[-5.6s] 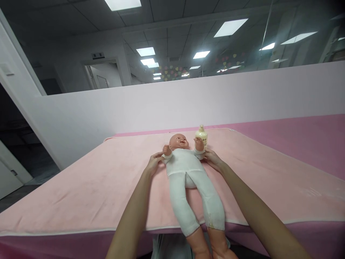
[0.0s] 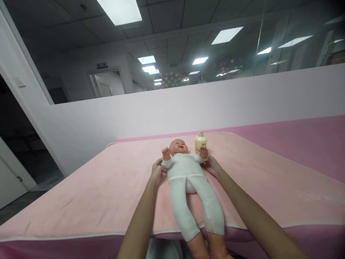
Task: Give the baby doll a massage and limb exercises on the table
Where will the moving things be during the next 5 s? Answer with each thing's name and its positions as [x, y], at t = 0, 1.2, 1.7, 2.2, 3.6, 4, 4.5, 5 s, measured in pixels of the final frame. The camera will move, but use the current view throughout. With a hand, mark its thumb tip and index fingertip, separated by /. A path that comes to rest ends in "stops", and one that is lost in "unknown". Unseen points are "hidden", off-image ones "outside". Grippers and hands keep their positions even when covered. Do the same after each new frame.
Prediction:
left hand: [168, 167]/[167, 160] [165, 163]/[159, 157] [153, 158]/[147, 160] [148, 164]/[138, 157] [165, 166]/[169, 163] stops

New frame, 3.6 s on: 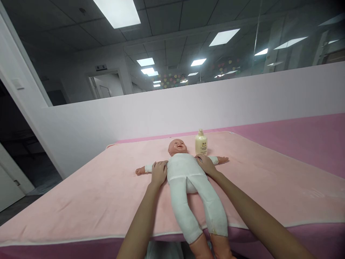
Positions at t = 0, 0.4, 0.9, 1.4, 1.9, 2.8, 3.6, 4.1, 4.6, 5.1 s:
left hand: [165, 166]/[169, 163] [166, 166]/[169, 163] [165, 166]/[169, 163] [165, 166]/[169, 163] [165, 166]/[169, 163] [166, 167]/[169, 166] [159, 166]/[156, 169] [169, 183]/[168, 175] [180, 236]/[167, 221] [183, 176]/[179, 160]
right hand: [198, 158]/[195, 159] [198, 158]/[195, 159] [198, 158]/[195, 159] [198, 158]/[194, 159] [198, 158]/[195, 159] [203, 156]/[201, 159] [211, 155]/[213, 153] [204, 154]/[207, 152] [208, 151]/[216, 150] [193, 161]/[189, 151]

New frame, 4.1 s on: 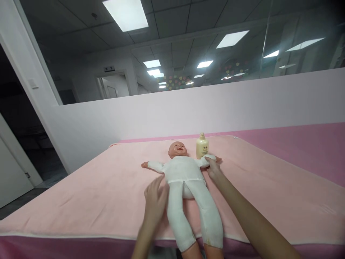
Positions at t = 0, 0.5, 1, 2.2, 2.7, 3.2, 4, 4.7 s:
left hand: [165, 186]/[165, 178] [171, 243]/[160, 225] [180, 180]/[177, 163] unknown
right hand: [205, 157]/[208, 156] [209, 156]/[217, 154] [192, 164]/[189, 154] unknown

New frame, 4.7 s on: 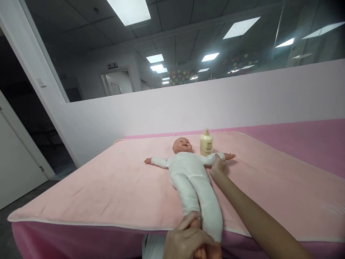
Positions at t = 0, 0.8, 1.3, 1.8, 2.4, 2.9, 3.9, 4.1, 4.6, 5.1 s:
left hand: [200, 245]/[217, 252] [179, 196]/[185, 194] [180, 194]/[188, 186] [180, 228]/[161, 207] [182, 231]/[183, 208] [178, 194]/[178, 181] [186, 232]/[184, 222] [180, 192]/[181, 189] [187, 233]/[187, 229] [178, 199]/[178, 197]
right hand: [216, 155]/[220, 156] [201, 161]/[193, 151] [199, 159]/[194, 150] [213, 153]/[216, 149] [213, 153]/[217, 151] [202, 156]/[201, 148] [215, 154]/[219, 152] [202, 155]/[201, 149] [211, 154]/[213, 152] [204, 153]/[205, 149]

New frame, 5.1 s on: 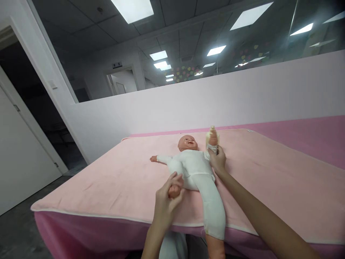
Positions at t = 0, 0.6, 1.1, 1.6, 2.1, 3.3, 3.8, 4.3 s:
left hand: [183, 194]/[183, 192] [186, 184]/[186, 176] [184, 182]/[185, 179] [193, 232]/[194, 230] [191, 217]/[189, 214] [187, 185]/[188, 180] [191, 183]/[192, 179] [195, 217]/[196, 211]
right hand: [210, 151]/[211, 146] [205, 156]/[202, 147] [204, 156]/[200, 148] [217, 148]/[219, 147] [213, 147]/[214, 145] [204, 153]/[204, 147] [201, 157]/[196, 149] [212, 148]/[213, 146]

